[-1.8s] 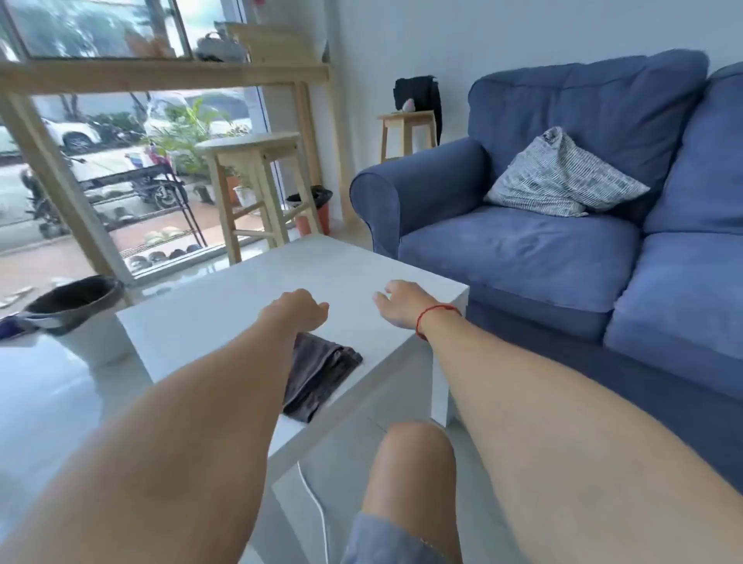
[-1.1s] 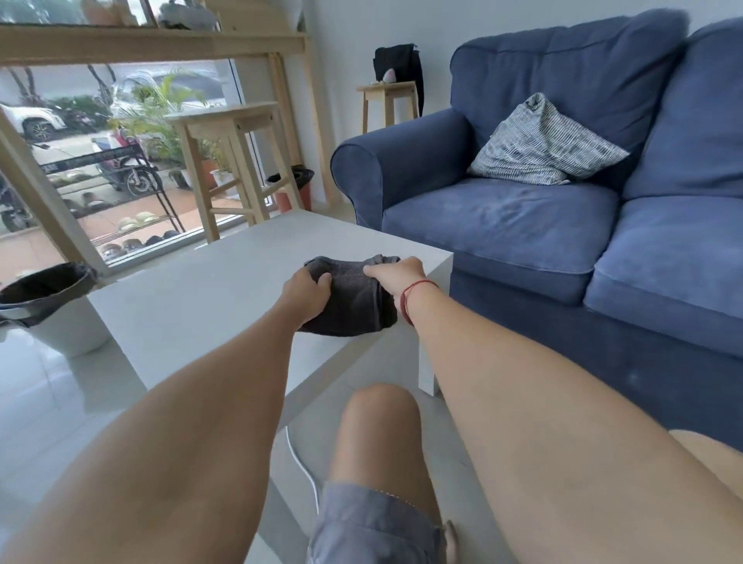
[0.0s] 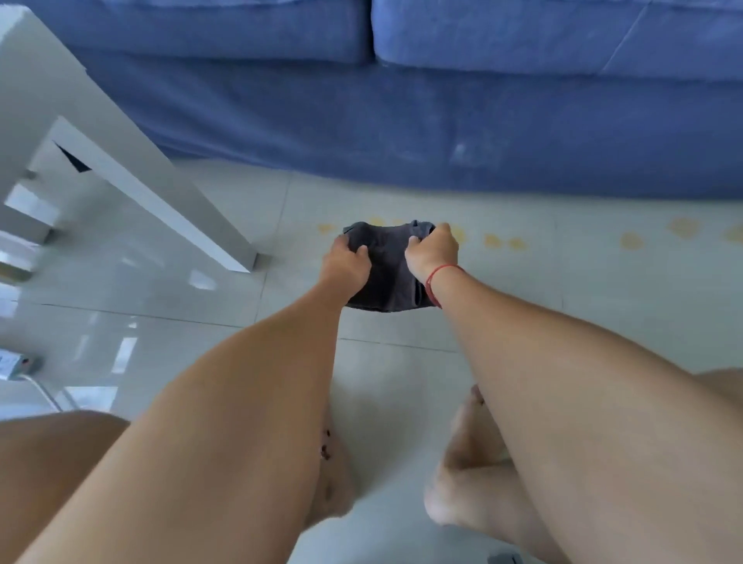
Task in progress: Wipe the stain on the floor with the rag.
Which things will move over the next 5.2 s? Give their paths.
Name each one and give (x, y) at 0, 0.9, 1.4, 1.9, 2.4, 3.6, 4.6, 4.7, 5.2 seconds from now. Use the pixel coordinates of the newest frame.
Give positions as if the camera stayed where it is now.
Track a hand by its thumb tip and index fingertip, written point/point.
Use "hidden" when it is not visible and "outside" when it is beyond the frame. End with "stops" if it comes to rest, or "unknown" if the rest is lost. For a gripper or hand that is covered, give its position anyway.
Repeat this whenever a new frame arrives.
dark gray rag: (388, 266) (399, 287) (367, 262) (395, 247) (363, 249) (411, 268) (432, 267) (452, 266) (421, 240)
left hand: (363, 247)/(349, 245) (318, 261)/(294, 242) (316, 262)/(294, 239) (316, 262)/(294, 240) (311, 260)/(292, 239) (318, 251)/(295, 229) (363, 242)/(344, 219) stops
right hand: (414, 237)/(429, 235) (372, 292)/(381, 265) (330, 268)/(341, 241) (367, 245)/(370, 226) (342, 260)/(335, 245) (393, 277)/(386, 257) (408, 262)/(409, 242) (427, 257)/(432, 237) (391, 230)/(398, 211)

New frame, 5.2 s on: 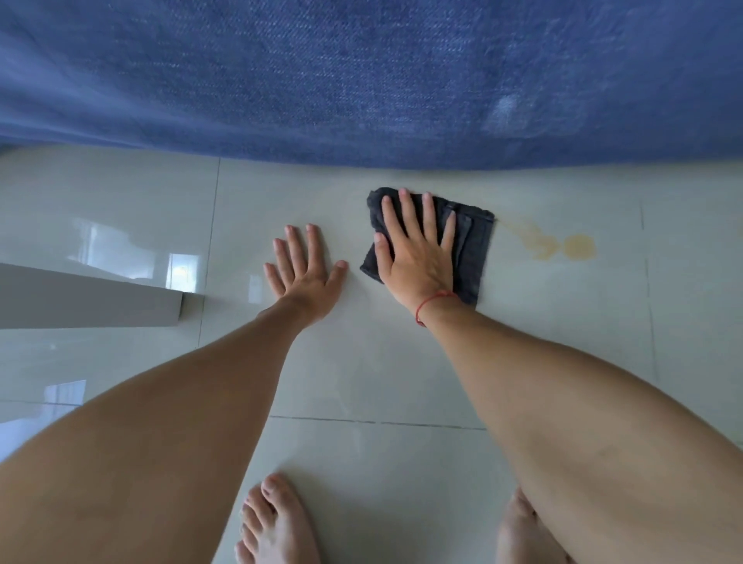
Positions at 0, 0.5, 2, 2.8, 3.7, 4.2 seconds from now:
dark gray rag: (428, 245) (546, 292) (469, 228) (476, 240) (434, 258) (338, 264)
left hand: (341, 262)/(310, 224) (421, 248)/(397, 209) (391, 245)/(387, 209) (319, 270)/(300, 239) (269, 277)/(253, 247) (258, 286)/(246, 246)
right hand: (383, 238)/(391, 203) (507, 274)/(530, 244) (426, 219)/(427, 189) (436, 220)/(450, 192) (395, 242)/(404, 213) (309, 285)/(290, 260)

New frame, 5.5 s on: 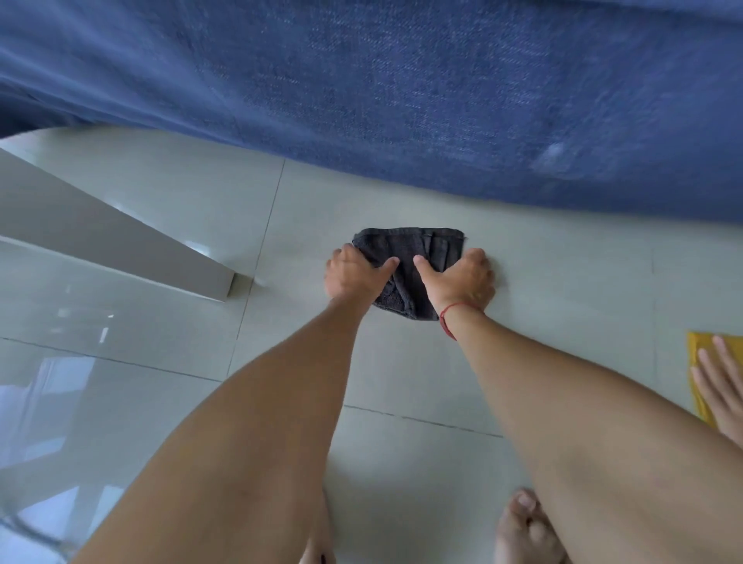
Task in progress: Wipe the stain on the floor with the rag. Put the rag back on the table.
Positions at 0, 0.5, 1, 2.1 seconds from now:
dark gray rag: (409, 271) (407, 299) (415, 323) hidden
left hand: (394, 256)/(358, 263) (390, 289)/(356, 276) (379, 299)/(351, 294) unknown
right hand: (423, 256)/(467, 261) (423, 287)/(446, 289) (456, 303)/(472, 289) unknown

